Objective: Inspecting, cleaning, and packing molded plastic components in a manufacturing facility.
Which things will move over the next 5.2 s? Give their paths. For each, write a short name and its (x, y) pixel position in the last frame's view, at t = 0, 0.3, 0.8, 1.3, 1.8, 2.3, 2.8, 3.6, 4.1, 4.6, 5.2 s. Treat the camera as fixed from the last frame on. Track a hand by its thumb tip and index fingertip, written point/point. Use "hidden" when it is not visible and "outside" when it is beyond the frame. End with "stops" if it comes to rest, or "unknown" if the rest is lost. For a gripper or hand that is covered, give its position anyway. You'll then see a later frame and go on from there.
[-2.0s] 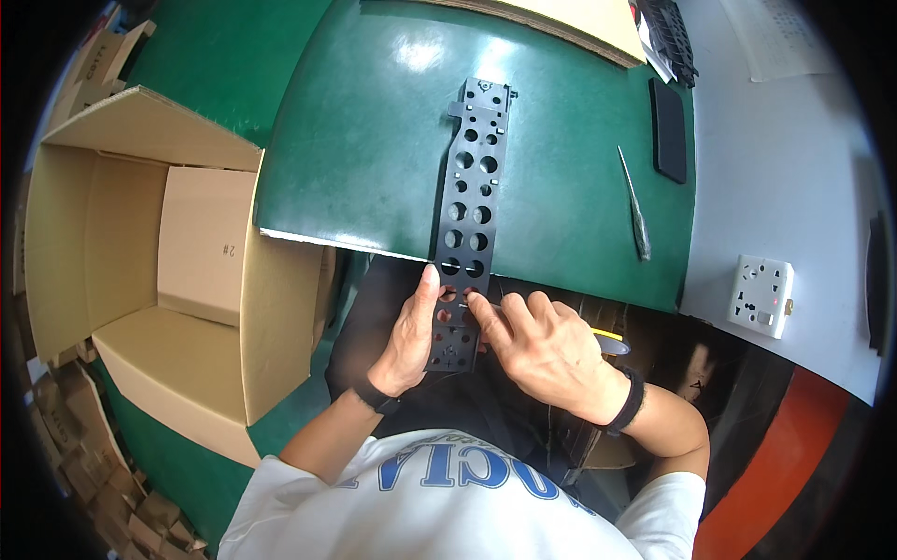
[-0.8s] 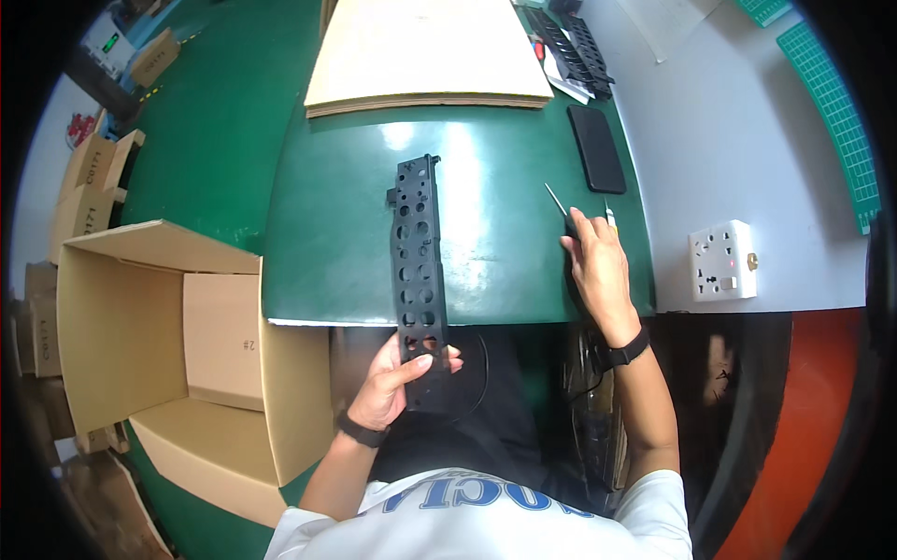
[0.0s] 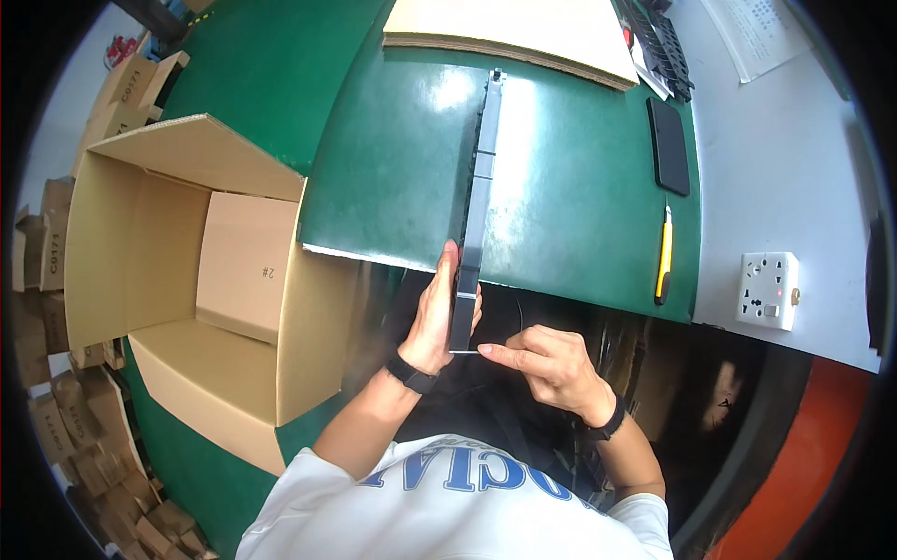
black perforated plastic part: (476, 213) (475, 209) (480, 208) (478, 209) (477, 208) (480, 211) (489, 230) (480, 247) (476, 258) (471, 263) (457, 276)
thin metal deburring scraper: (502, 353) (513, 294) (501, 349) (505, 300) (508, 298) (522, 267) (506, 306) (551, 230) (574, 189) (553, 243) (618, 186)
left hand: (441, 247)/(472, 285) (443, 243)/(474, 284) (445, 237)/(467, 287) (443, 243)/(464, 295) (442, 241)/(464, 294) (444, 242)/(460, 299) (447, 259)/(459, 316) (443, 281)/(449, 337) (438, 292)/(444, 346) (434, 296)/(438, 352) (412, 307)/(425, 360)
right hand: (520, 359)/(485, 348) (533, 308)/(496, 290) (516, 352)/(482, 344) (526, 309)/(490, 294) (524, 308)/(492, 289) (537, 280)/(503, 258) (527, 315)/(490, 295) unknown

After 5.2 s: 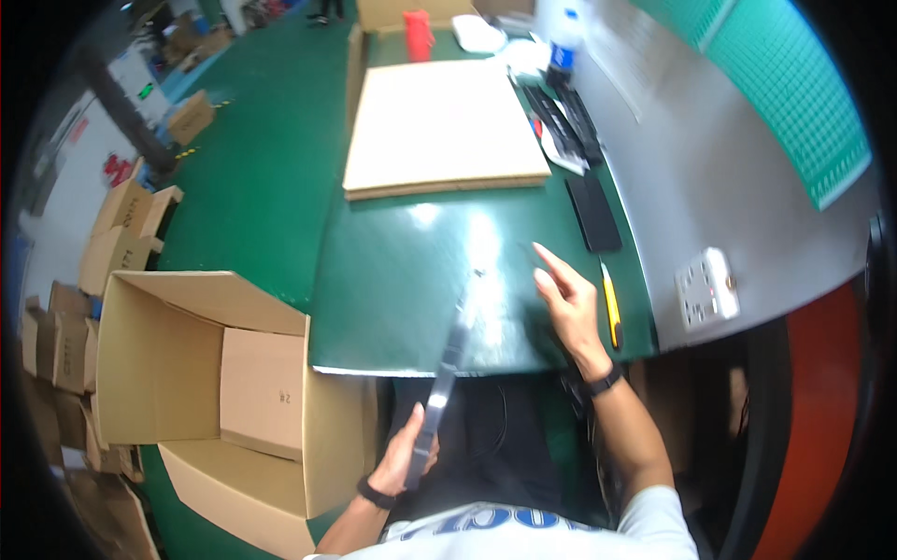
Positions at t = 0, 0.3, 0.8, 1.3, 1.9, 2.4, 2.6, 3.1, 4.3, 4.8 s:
black perforated plastic part: (446, 378) (490, 359) (532, 304) (502, 342) (477, 345) (482, 334) (479, 335) (486, 354) (476, 377) (501, 350)
thin metal deburring scraper: (552, 274) hidden hidden hidden (506, 414) (511, 357) (504, 378) (519, 354) (571, 286) (580, 298)
left hand: (414, 408)/(431, 448) (426, 388)/(413, 410) (463, 347)/(514, 354) (476, 367)/(536, 375) (454, 362)/(484, 391) (459, 354)/(477, 391) (458, 354)/(471, 393) (462, 374)/(478, 412) (448, 398)/(454, 439) (467, 389)/(490, 417)
right hand: (537, 276)/(537, 248) (566, 288)/(560, 283) (521, 397)/(534, 388) (475, 454)/(485, 448) (520, 419)/(490, 401) (521, 374)/(496, 350) (521, 389)/(491, 370) (530, 366)/(503, 340) (578, 301)/(560, 266) (512, 334)/(501, 340)

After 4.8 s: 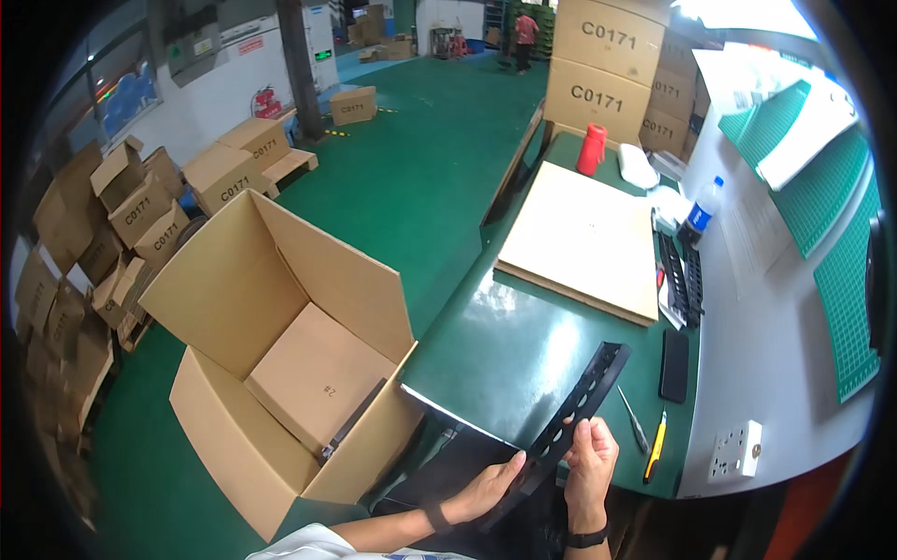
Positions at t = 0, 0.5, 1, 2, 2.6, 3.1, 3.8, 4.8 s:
black perforated plastic part: (563, 431) (565, 399) (456, 426) (426, 375) (331, 389) (357, 407) (358, 407) hidden
left hand: (518, 452)/(519, 485) (518, 447)/(526, 457) (407, 457)/(411, 420) (439, 467)/(419, 407) (343, 388)/(334, 385) (355, 416)/(354, 414) (357, 411)/(356, 419) (282, 382)/(297, 367)
right hand: (582, 420)/(570, 422) (541, 456)/(559, 413) (485, 467)/(476, 438) (432, 458)/(431, 426) (519, 448)/(510, 435) (532, 473)/(505, 453) (529, 487)/(501, 467) (615, 466)/(616, 446)

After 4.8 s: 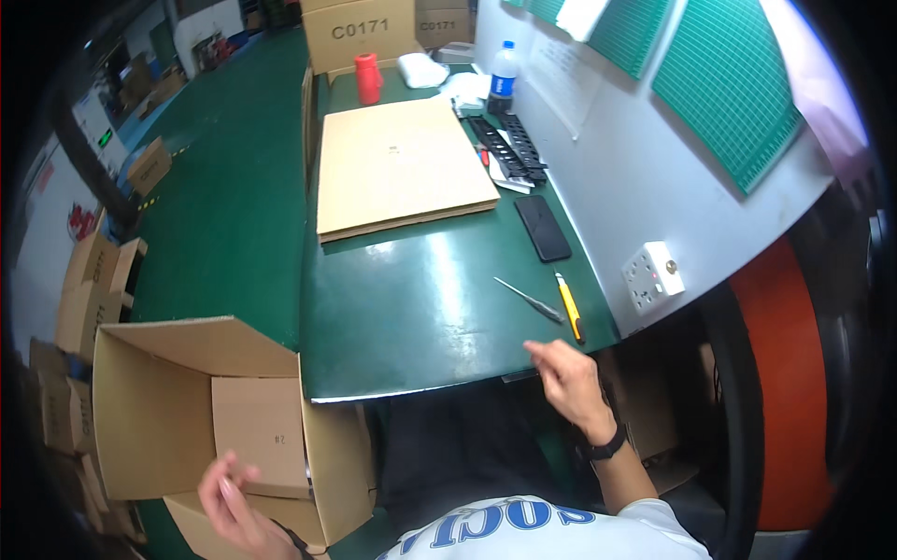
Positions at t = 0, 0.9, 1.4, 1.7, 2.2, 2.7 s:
left hand: (221, 483)/(222, 462) (441, 344)/(418, 324) (444, 339)/(429, 321) stops
right hand: (543, 360)/(532, 343) (533, 248)/(561, 233) (540, 239)/(569, 220) (542, 237)/(573, 220) (538, 240)/(570, 222) (565, 235)/(582, 222)

